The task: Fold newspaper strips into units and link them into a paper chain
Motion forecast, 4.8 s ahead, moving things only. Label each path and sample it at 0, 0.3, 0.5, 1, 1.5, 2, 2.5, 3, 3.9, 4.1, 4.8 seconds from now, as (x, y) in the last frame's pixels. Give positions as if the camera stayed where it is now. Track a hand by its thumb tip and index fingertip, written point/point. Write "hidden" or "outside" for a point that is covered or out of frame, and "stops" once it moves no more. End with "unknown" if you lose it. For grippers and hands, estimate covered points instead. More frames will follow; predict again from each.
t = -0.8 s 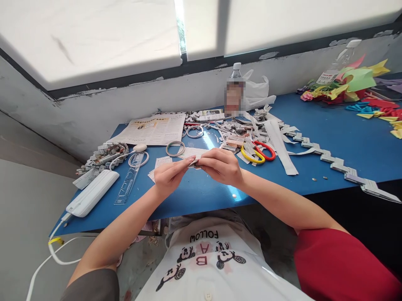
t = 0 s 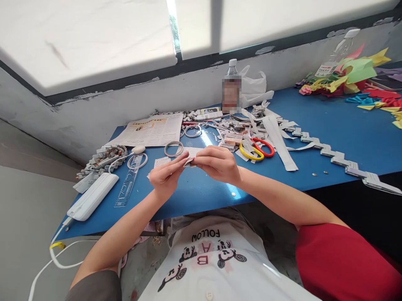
left hand: (184, 166)/(188, 161) (185, 168)/(189, 164) (184, 166)/(190, 161) (188, 164)/(193, 154) (186, 164)/(193, 156) (187, 163)/(191, 156) (187, 164)/(192, 158) (189, 163)/(193, 159) (192, 161)/(195, 161) (192, 162)/(194, 165) (188, 157)/(191, 163)
right hand: (196, 165)/(191, 166) (197, 165)/(190, 166) (197, 165)/(189, 166) (196, 159)/(191, 157) (196, 161)/(190, 161) (197, 162)/(188, 161) (198, 161)/(191, 164) (192, 160)/(191, 158) (189, 159)/(194, 159) (190, 161)/(194, 162) (189, 157)/(190, 156)

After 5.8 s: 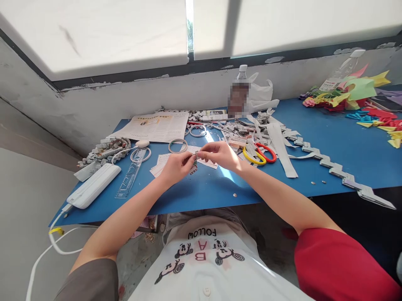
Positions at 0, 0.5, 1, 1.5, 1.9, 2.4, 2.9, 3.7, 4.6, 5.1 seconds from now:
short zigzag newspaper chain: (195, 162) (196, 171) (194, 175) (197, 176) (195, 176) (195, 179) (193, 178) (196, 158) (198, 159) (195, 161)
left hand: (195, 158)/(193, 167) (200, 166)/(196, 175) (201, 169)/(191, 179) (203, 172)/(194, 179) (201, 172)/(192, 180) (201, 173)/(193, 181) (200, 173)/(190, 181) (199, 162)/(200, 159) (201, 161)/(199, 158) (204, 167)/(193, 160)
right hand: (196, 156)/(199, 158) (201, 161)/(204, 163) (207, 152)/(210, 155) (202, 169)/(206, 171) (202, 168)/(206, 169) (199, 171)/(203, 175) (196, 171)/(204, 174) (199, 158)/(202, 158) (199, 158)/(198, 153) (197, 161)/(204, 165)

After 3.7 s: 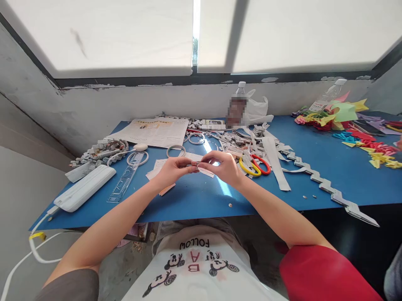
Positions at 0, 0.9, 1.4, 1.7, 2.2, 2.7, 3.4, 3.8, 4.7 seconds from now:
short zigzag newspaper chain: (195, 166) (197, 166) (193, 169) (191, 170) (195, 167) (196, 166) (197, 164) (196, 164) (194, 175)
left hand: (198, 170)/(198, 166) (199, 169)/(198, 165) (202, 175)/(192, 167) (203, 178)/(196, 171) (195, 163)/(190, 175) (194, 163)/(190, 175) (194, 164)/(193, 174) (193, 165)/(193, 174) (199, 178)/(197, 182)
right hand: (198, 166)/(201, 165) (198, 165)/(197, 160) (196, 169)/(202, 173) (193, 173)/(200, 175) (195, 169)/(197, 164) (197, 172)/(196, 163) (199, 160)/(201, 161) (198, 160)/(199, 160) (193, 174)/(198, 174)

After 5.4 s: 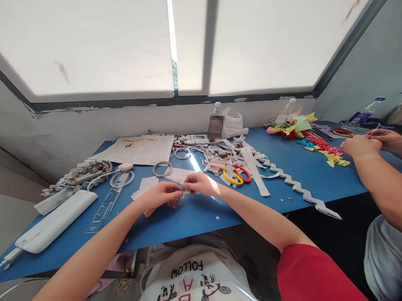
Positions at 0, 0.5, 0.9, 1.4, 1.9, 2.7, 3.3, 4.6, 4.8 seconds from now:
newspaper strip with orange print: (180, 176) (180, 176) (180, 176) (183, 179) (181, 179) (171, 183) (178, 186) stops
left hand: (186, 194)/(184, 199) (186, 195)/(186, 200) (181, 194)/(175, 204) (171, 181)/(172, 180) (164, 179)/(169, 178) (163, 163)/(173, 176) (174, 182)/(175, 181) (170, 185)/(170, 184) (165, 186)/(169, 185)
right hand: (180, 187)/(185, 190) (179, 191)/(184, 193) (181, 187)/(181, 188) (190, 181)/(190, 171) (193, 183)/(190, 172) (191, 178)/(190, 190) (189, 181)/(184, 177) (193, 180)/(190, 179) (196, 180)/(192, 181)

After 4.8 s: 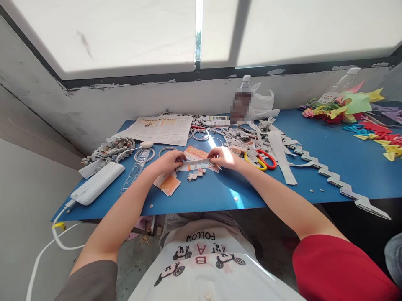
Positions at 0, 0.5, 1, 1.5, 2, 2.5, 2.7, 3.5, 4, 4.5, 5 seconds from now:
newspaper strip with orange print: (195, 165) (197, 166) (197, 166) (198, 167) (195, 166) (195, 167) (195, 167) (206, 158) (206, 156) (205, 158) (204, 160)
left hand: (182, 164)/(185, 163) (179, 169)/(185, 170) (186, 167)/(189, 166) (177, 177)/(193, 168) (189, 180)/(194, 168) (192, 179)/(181, 167) (193, 180)/(180, 166) (208, 166)/(204, 172) (209, 161)/(206, 166) (208, 160)/(199, 172) (209, 162)/(205, 173)
right hand: (213, 161)/(208, 161) (213, 160)/(216, 165) (211, 162)/(216, 166) (210, 164)/(211, 171) (199, 167)/(197, 166) (214, 165)/(212, 165) (214, 165)/(214, 165) (205, 164)/(205, 163) (204, 155)/(210, 160) (207, 150)/(209, 162) (205, 155)/(205, 157)

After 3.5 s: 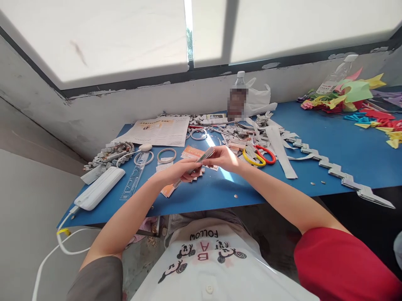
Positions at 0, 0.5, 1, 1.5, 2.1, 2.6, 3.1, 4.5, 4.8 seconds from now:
newspaper strip with orange print: (202, 157) (203, 156) (202, 158) (201, 160) (199, 167) (199, 165) (201, 167) (196, 160) (200, 162)
left hand: (205, 165)/(201, 172) (206, 160)/(203, 165) (205, 160)/(197, 172) (206, 161)/(204, 173) (202, 174)/(204, 175) (205, 171)/(201, 177) (206, 169)/(203, 180) (196, 163)/(196, 169) (203, 165)/(198, 172)
right hand: (202, 164)/(202, 162) (201, 154)/(207, 159) (203, 150)/(207, 161) (202, 155)/(202, 157) (199, 165)/(198, 164) (198, 161)/(200, 165) (198, 162)/(202, 167) (229, 138)/(232, 132) (201, 161)/(205, 163)

